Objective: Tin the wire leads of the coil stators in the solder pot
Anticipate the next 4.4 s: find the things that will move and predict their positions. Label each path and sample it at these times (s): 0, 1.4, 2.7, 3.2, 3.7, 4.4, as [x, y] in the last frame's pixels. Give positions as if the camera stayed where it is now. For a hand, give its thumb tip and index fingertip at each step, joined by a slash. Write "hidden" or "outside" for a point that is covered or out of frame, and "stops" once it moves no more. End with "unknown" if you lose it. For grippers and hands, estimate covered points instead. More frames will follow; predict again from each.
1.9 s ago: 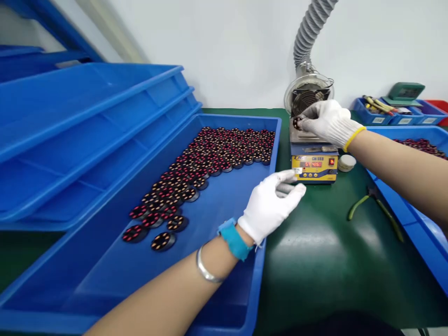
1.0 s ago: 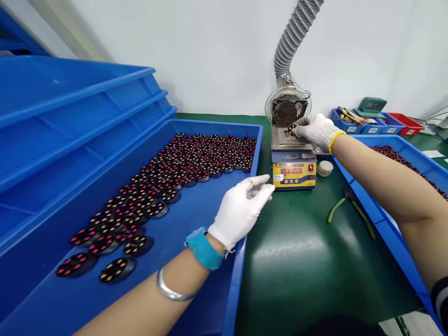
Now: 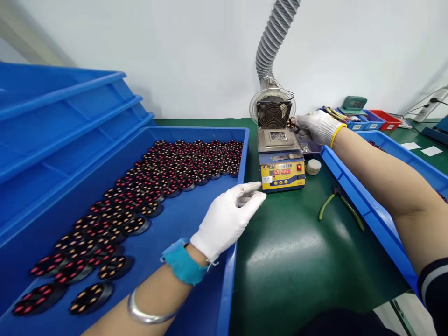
black coil stator with red windings: [293, 123] [368, 159] hidden hidden hidden hidden
left hand: [265, 194]/[261, 184] [277, 212]/[271, 201] [122, 292]/[98, 241] [158, 271]/[139, 243] unknown
right hand: [291, 120]/[294, 128] [366, 162]/[366, 163] unknown

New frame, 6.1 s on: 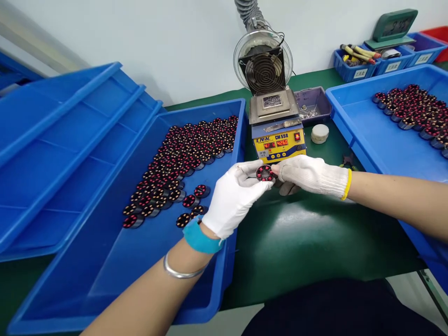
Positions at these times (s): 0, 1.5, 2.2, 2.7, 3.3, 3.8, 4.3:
black coil stator with red windings: [265, 175] [275, 177] [274, 179] [273, 182] [274, 173] [274, 166] [269, 171]
left hand: [275, 183]/[262, 164] [274, 196]/[259, 154] [264, 194]/[263, 197] [262, 191]/[263, 191] [273, 191]/[260, 211] [273, 195]/[273, 190] [278, 182]/[275, 193]
right hand: [267, 169]/[277, 184] [279, 177]/[268, 170] [275, 179]/[273, 173] [273, 182]/[271, 179] [273, 175]/[275, 170] [274, 167]/[279, 167] [270, 171]/[274, 170]

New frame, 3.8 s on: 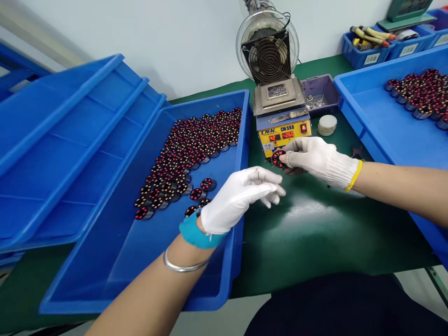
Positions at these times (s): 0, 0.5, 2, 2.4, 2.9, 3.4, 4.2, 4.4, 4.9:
black coil stator with red windings: [279, 159] [275, 163] [275, 69] [276, 60] [245, 136] [241, 138] [260, 75] [275, 60] [275, 61]
left hand: [280, 188]/[279, 183] [285, 175]/[281, 186] [293, 210]/[286, 215] [294, 209]/[289, 209] [250, 149]/[248, 146] [244, 151]/[250, 163] [280, 170]/[277, 176] [283, 173]/[282, 178] [283, 173]/[282, 174]
right hand: [280, 159]/[284, 160] [275, 163]/[280, 163] [278, 80]/[277, 66] [274, 71]/[278, 59] [245, 137]/[254, 132] [241, 140]/[251, 133] [259, 76]/[266, 72] [272, 60]/[280, 59] [271, 63]/[281, 62]

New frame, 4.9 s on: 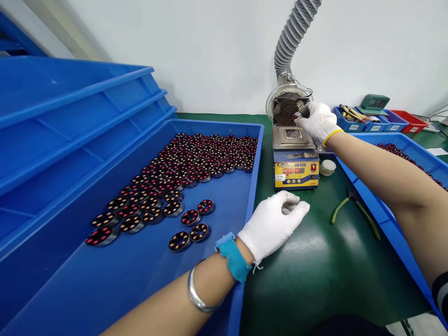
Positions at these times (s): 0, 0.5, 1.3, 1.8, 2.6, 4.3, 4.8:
black coil stator with red windings: [299, 117] [284, 176] [298, 124] [295, 129] [331, 129] hidden hidden
black coil stator with red windings: [206, 207] [206, 207] [206, 207] [206, 207] [206, 207] [224, 183] [295, 196]
left hand: [309, 204]/[302, 205] [286, 184]/[281, 177] [300, 191]/[290, 181] [303, 194]/[293, 184] [307, 197]/[295, 187] [229, 181]/[230, 181] [296, 206]/[291, 180]
right hand: [297, 118]/[302, 118] [282, 177]/[276, 158] [297, 124]/[298, 119] [295, 127]/[295, 121] [332, 128]/[330, 122] [313, 224]/[299, 204] [303, 214]/[283, 193]

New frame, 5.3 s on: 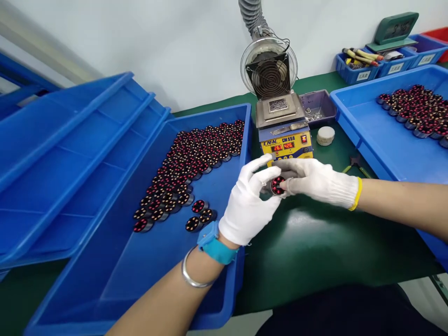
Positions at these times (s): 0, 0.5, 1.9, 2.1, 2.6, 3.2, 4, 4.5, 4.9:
black coil stator with red windings: [278, 186] [281, 179] [281, 176] [280, 175] [287, 131] [279, 92] [274, 85] [250, 164] [265, 140]
left hand: [280, 190]/[279, 172] [270, 193]/[273, 192] [277, 181]/[274, 193] [244, 170]/[252, 179] [295, 210]/[283, 221] [299, 218]/[291, 223] [299, 214]/[296, 209] [263, 170]/[261, 165] [267, 170]/[268, 167]
right hand: [284, 184]/[271, 166] [285, 183]/[276, 160] [282, 179]/[277, 158] [279, 180]/[278, 158] [289, 134]/[287, 114] [281, 92]/[282, 82] [275, 87]/[279, 75] [258, 165]/[251, 146] [270, 143]/[266, 138]

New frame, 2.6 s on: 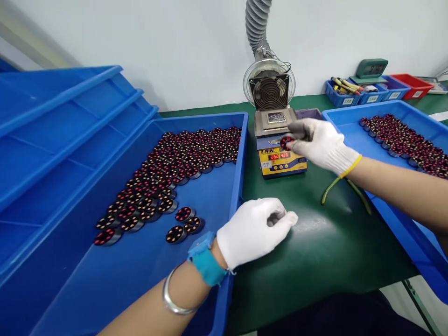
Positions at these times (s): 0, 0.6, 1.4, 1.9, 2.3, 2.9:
black coil stator with red windings: [288, 143] [280, 108] [278, 102] [262, 169] [272, 149] [285, 109]
left hand: [293, 217]/[280, 228] [295, 225]/[286, 231] [295, 222]/[291, 217] [265, 177]/[261, 173] [269, 177]/[267, 175] [275, 180]/[275, 179]
right hand: [288, 145]/[286, 128] [280, 107]/[281, 100] [275, 103]/[279, 94] [259, 173]/[251, 154] [270, 153]/[267, 147] [285, 108]/[288, 108]

